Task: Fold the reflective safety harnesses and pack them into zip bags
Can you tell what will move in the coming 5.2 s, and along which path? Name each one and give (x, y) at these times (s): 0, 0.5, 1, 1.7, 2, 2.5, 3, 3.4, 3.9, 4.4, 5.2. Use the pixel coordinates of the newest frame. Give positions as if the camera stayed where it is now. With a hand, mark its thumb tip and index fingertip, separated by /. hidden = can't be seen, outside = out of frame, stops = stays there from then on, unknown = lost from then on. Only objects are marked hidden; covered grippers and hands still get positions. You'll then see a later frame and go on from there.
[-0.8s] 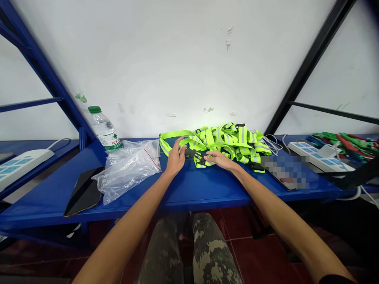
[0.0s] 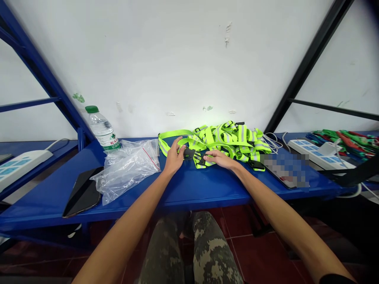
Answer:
neon yellow reflective safety harness: (191, 147) (191, 148) (191, 148) (192, 148) (192, 148) (192, 148) (191, 147) (191, 146) (193, 146) (200, 153) (201, 147)
left hand: (185, 145)/(184, 138) (188, 146)/(185, 138) (192, 149)/(191, 139) (193, 149)/(191, 142) (192, 148)/(192, 144) (193, 149)/(192, 146) (193, 150)/(193, 148) (192, 148)/(192, 146) (188, 136)/(188, 133) (199, 134)/(197, 131) (191, 137)/(193, 134)
right hand: (202, 157)/(209, 162) (203, 158)/(208, 163) (201, 159)/(208, 162) (201, 158)/(208, 162) (200, 160)/(208, 163) (201, 159)/(206, 163) (196, 163)/(198, 156) (196, 162)/(198, 153) (203, 156)/(207, 157) (197, 143)/(189, 139) (205, 137)/(200, 122)

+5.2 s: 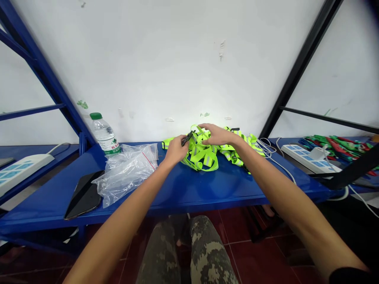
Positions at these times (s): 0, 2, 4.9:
neon yellow reflective safety harness: (198, 151) (203, 145) (204, 155)
left hand: (188, 143)/(190, 139) (165, 137)/(170, 132) (161, 157)/(162, 148)
right hand: (202, 143)/(197, 128) (251, 136)/(244, 132) unknown

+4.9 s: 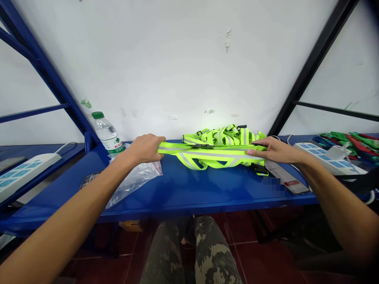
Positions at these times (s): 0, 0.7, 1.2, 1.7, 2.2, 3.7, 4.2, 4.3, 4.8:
neon yellow reflective safety harness: (208, 154) (197, 151) (197, 162) (197, 151) (199, 164) (197, 153) (202, 153) (200, 153) (198, 152)
left hand: (163, 156)/(164, 147) (159, 149)/(153, 143) (181, 184)/(178, 174) (184, 159)/(181, 153) (195, 198)/(188, 184) (192, 167)/(197, 164) (208, 168)/(204, 164) stops

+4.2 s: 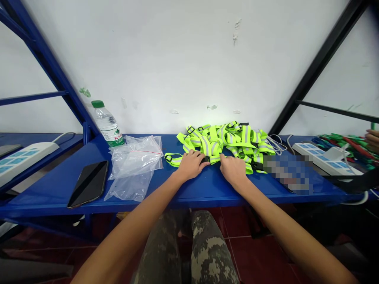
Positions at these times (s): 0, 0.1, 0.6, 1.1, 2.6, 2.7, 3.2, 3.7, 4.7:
neon yellow reflective safety harness: (203, 148) (201, 148) (199, 147) (198, 147) (196, 147) (197, 147) (196, 148) (195, 150) (194, 152)
left hand: (209, 163)/(204, 159) (209, 164)/(205, 159) (208, 164)/(204, 159) (198, 155)/(197, 152) (180, 151)/(179, 147) (183, 148)/(181, 144) (203, 158)/(201, 159) (212, 175)/(204, 161) (201, 173)/(201, 163)
right hand: (225, 161)/(222, 159) (225, 160)/(222, 156) (215, 157)/(211, 155) (213, 162)/(208, 161) (204, 166)/(198, 161) (201, 167)/(195, 162) (206, 166)/(199, 164) (209, 152)/(213, 143) (214, 141)/(216, 137)

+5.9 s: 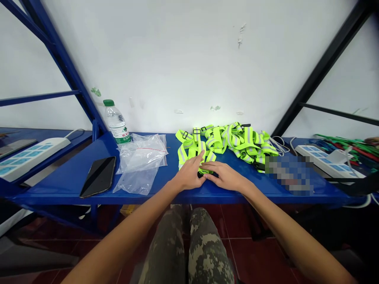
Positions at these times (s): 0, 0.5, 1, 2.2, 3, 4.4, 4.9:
left hand: (207, 176)/(205, 152) (201, 168)/(198, 152) (196, 152)/(191, 161) (196, 150)/(192, 149) (194, 155)/(193, 146) (191, 147)/(192, 151) (189, 146)/(190, 151)
right hand: (205, 176)/(198, 169) (200, 175)/(199, 162) (195, 172)/(195, 158) (200, 161)/(200, 153) (201, 161)/(202, 155) (195, 160)/(201, 164) (197, 150)/(203, 156)

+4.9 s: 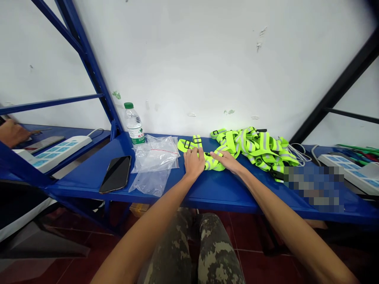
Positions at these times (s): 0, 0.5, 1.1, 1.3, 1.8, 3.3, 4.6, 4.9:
neon yellow reflective safety harness: (201, 155) (210, 155) (204, 154) stops
left hand: (201, 148)/(202, 153) (210, 151)/(211, 154) (208, 155)/(206, 151) (208, 156)/(208, 149) (198, 148)/(197, 148) (206, 149)/(206, 154) (202, 151)/(203, 146) (199, 149)/(201, 147)
right hand: (210, 153)/(215, 159) (212, 151)/(218, 159) (213, 159)/(213, 156) (207, 173)/(208, 158) (208, 170)/(209, 161) (209, 168)/(207, 158) (207, 169)/(206, 158) (208, 159)/(208, 156)

